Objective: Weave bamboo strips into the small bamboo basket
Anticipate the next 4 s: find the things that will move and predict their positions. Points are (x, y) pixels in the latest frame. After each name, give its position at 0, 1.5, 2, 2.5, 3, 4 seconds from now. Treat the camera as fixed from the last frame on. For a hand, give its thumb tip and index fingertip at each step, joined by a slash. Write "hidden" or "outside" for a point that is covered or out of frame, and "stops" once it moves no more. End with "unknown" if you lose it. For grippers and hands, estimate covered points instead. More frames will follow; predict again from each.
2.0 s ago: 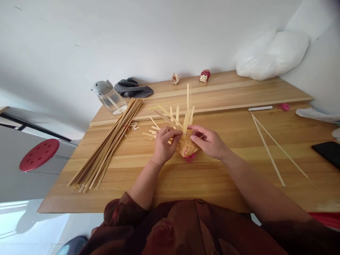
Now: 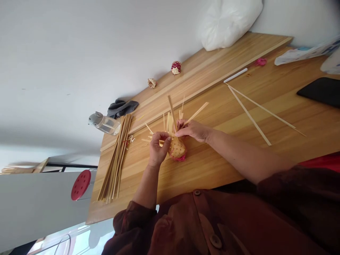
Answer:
small partly woven bamboo basket: (177, 146) (173, 151) (172, 152) (174, 152) (173, 152) (170, 155)
left hand: (170, 138)/(168, 137) (169, 140)/(170, 140) (169, 139)/(168, 135) (167, 141)/(166, 136) (168, 142)/(164, 137) (164, 147)/(162, 143)
right hand: (174, 136)/(179, 132) (167, 138)/(176, 134) (170, 145)/(171, 138) (169, 142)/(174, 138) (178, 133)/(171, 127) (170, 132)/(172, 133)

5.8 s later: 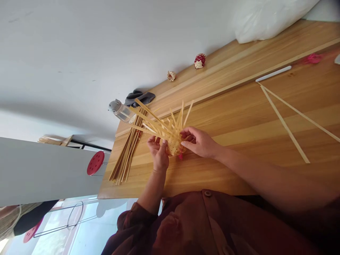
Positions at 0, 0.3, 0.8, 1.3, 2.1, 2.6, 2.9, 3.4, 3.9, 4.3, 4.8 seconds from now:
small partly woven bamboo basket: (174, 142) (179, 140) (184, 143) (185, 143) (183, 143) (183, 142) (183, 143) (183, 140) (183, 137) (177, 136) (181, 135)
left hand: (166, 140)/(157, 136) (172, 137)/(170, 131) (178, 137)/(179, 130) (178, 136)/(175, 129) (177, 138)/(177, 129) (178, 138)/(174, 132) (178, 136)/(176, 128) (178, 134)/(164, 127) (187, 136)/(182, 127) (185, 136)/(169, 124) (191, 138)/(178, 125)
right hand: (182, 143)/(181, 135) (185, 137)/(183, 127) (186, 136)/(184, 132) (186, 134)/(188, 133) (183, 136)/(186, 133) (186, 126)/(193, 130) (182, 133)/(193, 131) (187, 129)/(190, 123) (193, 121)/(204, 100) (189, 138)/(183, 134) (187, 133)/(192, 135)

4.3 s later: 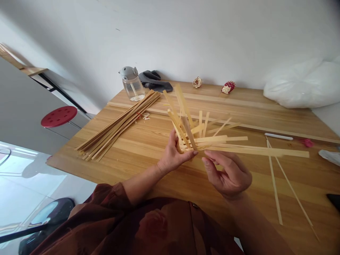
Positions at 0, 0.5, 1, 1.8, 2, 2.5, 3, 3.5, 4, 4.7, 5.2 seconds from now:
left hand: (199, 152)/(182, 128) (198, 154)/(189, 134) (198, 152)/(189, 131) (198, 153)/(190, 133) (199, 155)/(189, 133) (196, 152)/(189, 132) (199, 157)/(189, 131) (200, 157)/(192, 134) (199, 157)/(191, 135) (194, 150)/(190, 136) (200, 158)/(194, 144)
right hand: (205, 156)/(207, 153) (200, 149)/(202, 153) (198, 149)/(200, 150) (199, 150)/(199, 149) (200, 149)/(200, 151) (206, 152)/(207, 146) (200, 152)/(202, 143) (198, 157)/(196, 151) (205, 150)/(205, 145) (216, 152)/(215, 144) (201, 154)/(199, 152)

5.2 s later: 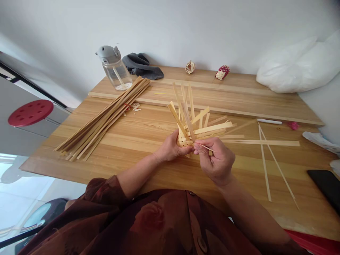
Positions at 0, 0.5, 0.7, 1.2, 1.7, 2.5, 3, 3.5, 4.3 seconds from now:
small partly woven bamboo basket: (186, 138) (182, 135) (183, 134) (183, 133) (182, 131) (182, 132) (183, 136) (185, 138) (192, 139)
left hand: (196, 149)/(190, 134) (179, 132)/(185, 130) (175, 128)/(187, 131) (175, 125)/(188, 128) (172, 128)/(184, 127) (185, 136)/(184, 129) (195, 148)/(185, 127) (196, 147)/(186, 126) (199, 150)/(192, 128)
right hand: (198, 144)/(196, 142) (208, 138)/(205, 133) (205, 137)/(201, 133) (194, 142)/(192, 134) (193, 144)/(193, 133) (192, 143)/(188, 136) (196, 141)/(197, 134) (198, 143)/(196, 141) (204, 139)/(203, 140)

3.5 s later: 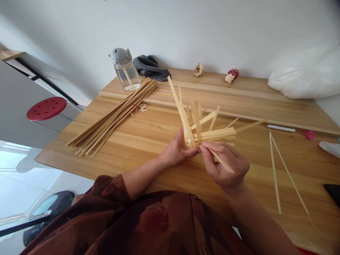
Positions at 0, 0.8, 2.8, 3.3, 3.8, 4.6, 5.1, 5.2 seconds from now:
small partly woven bamboo basket: (191, 140) (199, 142) (199, 139) stops
left hand: (202, 150)/(193, 128) (205, 154)/(198, 130) (208, 152)/(201, 133) (207, 145)/(200, 135) (208, 151)/(199, 132) (204, 150)/(197, 132) stops
right hand: (205, 147)/(203, 145) (212, 144)/(210, 144) (214, 139)/(210, 141) (236, 136)/(239, 124) (217, 136)/(220, 135) (216, 140)/(216, 139) (217, 140)/(213, 144) (223, 138)/(219, 138)

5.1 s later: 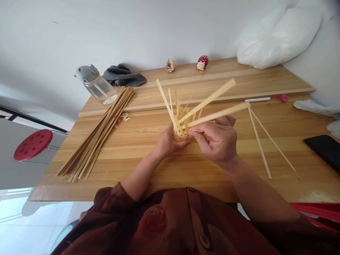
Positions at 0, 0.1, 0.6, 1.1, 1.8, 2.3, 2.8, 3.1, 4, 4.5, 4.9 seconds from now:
small partly woven bamboo basket: (181, 132) (178, 131) (180, 132) (181, 130) (178, 134) (176, 126) (175, 124) (178, 126) stops
left hand: (191, 141)/(181, 127) (190, 139)/(180, 125) (178, 124)/(182, 127) (187, 137)/(182, 126) (198, 138)/(192, 129) (190, 137)/(173, 113) (183, 133)/(170, 113) (184, 136)/(174, 116) (166, 116)/(181, 120) (174, 121)/(178, 119) (173, 122)/(178, 119)
right hand: (192, 129)/(191, 133) (196, 126)/(193, 126) (201, 121)/(194, 120) (193, 126)/(187, 115) (190, 135)/(189, 137) (195, 123)/(197, 122) (200, 121)/(198, 121) (197, 124)/(192, 126) (187, 126)/(189, 114) (179, 135)/(188, 116) (178, 134)/(184, 119)

